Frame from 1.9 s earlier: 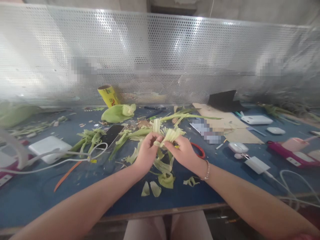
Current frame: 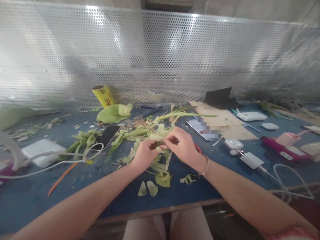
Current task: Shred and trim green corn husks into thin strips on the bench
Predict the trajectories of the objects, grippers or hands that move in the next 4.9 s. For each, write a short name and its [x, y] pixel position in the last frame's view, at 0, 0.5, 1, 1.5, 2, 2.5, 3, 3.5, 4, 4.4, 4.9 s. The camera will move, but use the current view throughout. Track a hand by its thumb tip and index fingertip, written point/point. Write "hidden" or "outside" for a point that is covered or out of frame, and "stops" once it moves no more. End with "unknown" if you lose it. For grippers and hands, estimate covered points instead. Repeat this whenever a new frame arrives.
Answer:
left hand: [169, 148]/[160, 152] [161, 140]/[158, 150] [165, 148]/[161, 151] [165, 148]/[163, 146] [159, 147]/[156, 144] [165, 150]/[162, 143] [165, 146]/[163, 141] [163, 141]/[162, 141] [161, 140]/[156, 143] [162, 141]/[158, 144] [158, 144]/[158, 145]
right hand: [166, 139]/[169, 145] [169, 131]/[168, 128] [169, 135]/[168, 135] [166, 145]/[169, 146] [163, 144]/[160, 147] [166, 140]/[163, 144] [168, 138]/[165, 139] [165, 141]/[160, 142] [161, 143]/[160, 143] [165, 142]/[162, 141] [161, 147]/[154, 144]

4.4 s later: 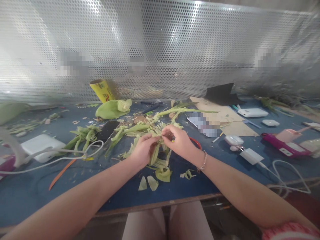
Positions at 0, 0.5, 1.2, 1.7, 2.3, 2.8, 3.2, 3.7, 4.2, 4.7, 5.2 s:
pale green corn husk bundle: [158, 139] [157, 140] [157, 136] [159, 132] [160, 133] [163, 133] [164, 135] [164, 136] [165, 135] [167, 136] [168, 136]
left hand: [162, 137]/[158, 140] [158, 140]/[158, 141] [159, 133]/[158, 137] [156, 130]/[154, 135] [157, 131]/[158, 132] [162, 133]/[162, 137] [163, 135]/[163, 138] [162, 135]/[159, 145] [170, 142]/[163, 140] [169, 149]/[164, 136] [167, 150]/[164, 135]
right hand: [165, 138]/[162, 136] [162, 143]/[154, 140] [163, 145]/[158, 143] [174, 124]/[172, 119] [165, 134]/[164, 135] [166, 129]/[172, 136] [167, 128]/[174, 134] [170, 127]/[172, 132] [172, 127]/[172, 131] [176, 123]/[176, 130] [178, 121]/[177, 126]

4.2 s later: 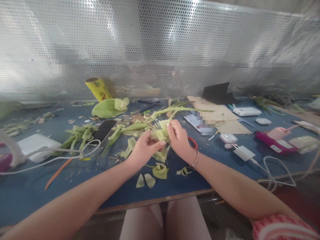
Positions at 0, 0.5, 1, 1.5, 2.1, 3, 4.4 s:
pale green corn husk bundle: [162, 134] [164, 134] [165, 135] [162, 134] [159, 134] [155, 132] [153, 134]
left hand: [166, 140]/[159, 139] [166, 147]/[161, 135] [163, 148]/[161, 134] [158, 133]/[155, 141] [150, 129]/[151, 136] [143, 126]/[144, 133] [142, 122]/[142, 129]
right hand: [168, 126]/[169, 130] [173, 122]/[172, 129] [174, 120]/[173, 125] [171, 123]/[170, 126] [164, 125]/[164, 126] [158, 134]/[160, 126] [161, 143]/[158, 142]

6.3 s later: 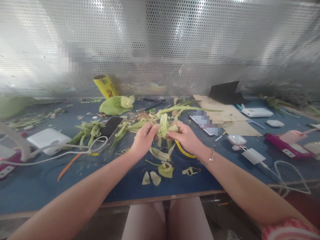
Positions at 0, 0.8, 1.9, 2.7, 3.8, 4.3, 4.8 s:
left hand: [157, 125]/[155, 134] [158, 126]/[151, 131] [159, 123]/[157, 130] [155, 126]/[151, 130] [152, 122]/[148, 125] [154, 125]/[150, 126] [157, 126]/[153, 130]
right hand: [165, 133]/[170, 131] [171, 126]/[176, 126] [173, 124]/[174, 122] [166, 125]/[169, 125] [167, 127]/[165, 130] [168, 126]/[169, 132] [167, 130]/[163, 131]

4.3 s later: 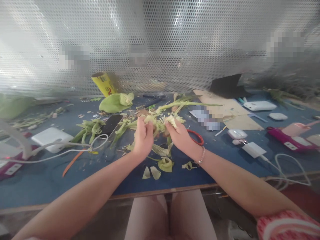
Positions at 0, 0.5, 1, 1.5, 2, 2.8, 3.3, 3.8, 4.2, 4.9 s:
pale green corn husk bundle: [159, 125] [159, 124] [157, 125] [158, 126] [159, 126] [160, 125] [163, 130] [167, 131] [167, 129] [167, 126]
left hand: [153, 121]/[148, 122] [156, 122]/[152, 126] [154, 120]/[150, 130] [150, 118]/[148, 128] [149, 121]/[151, 127] [152, 120]/[150, 128] [161, 128]/[158, 129] [161, 132]/[160, 131] [163, 130]/[163, 130] [162, 128]/[163, 124]
right hand: [166, 122]/[167, 128] [166, 126]/[162, 127] [160, 129]/[158, 129] [165, 122]/[164, 124] [164, 119]/[165, 123] [163, 123]/[165, 128] [167, 127]/[163, 121] [167, 122]/[173, 125] [169, 121]/[175, 123] [171, 119]/[171, 118]

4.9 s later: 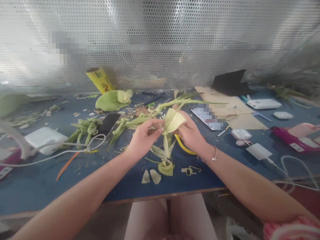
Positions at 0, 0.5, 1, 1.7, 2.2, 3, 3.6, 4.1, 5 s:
left hand: [163, 130]/[164, 125] [163, 131]/[157, 126] [162, 131]/[158, 139] [160, 136]/[164, 124] [157, 123]/[154, 120] [160, 139]/[163, 142] [164, 135]/[166, 136] [162, 134]/[165, 137] [162, 135]/[167, 138]
right hand: [173, 120]/[172, 118] [170, 121]/[170, 121] [168, 126]/[171, 126] [171, 121]/[176, 123] [168, 124]/[170, 125] [168, 129]/[163, 130] [172, 122]/[173, 128] [170, 123]/[173, 129] [171, 122]/[173, 126]

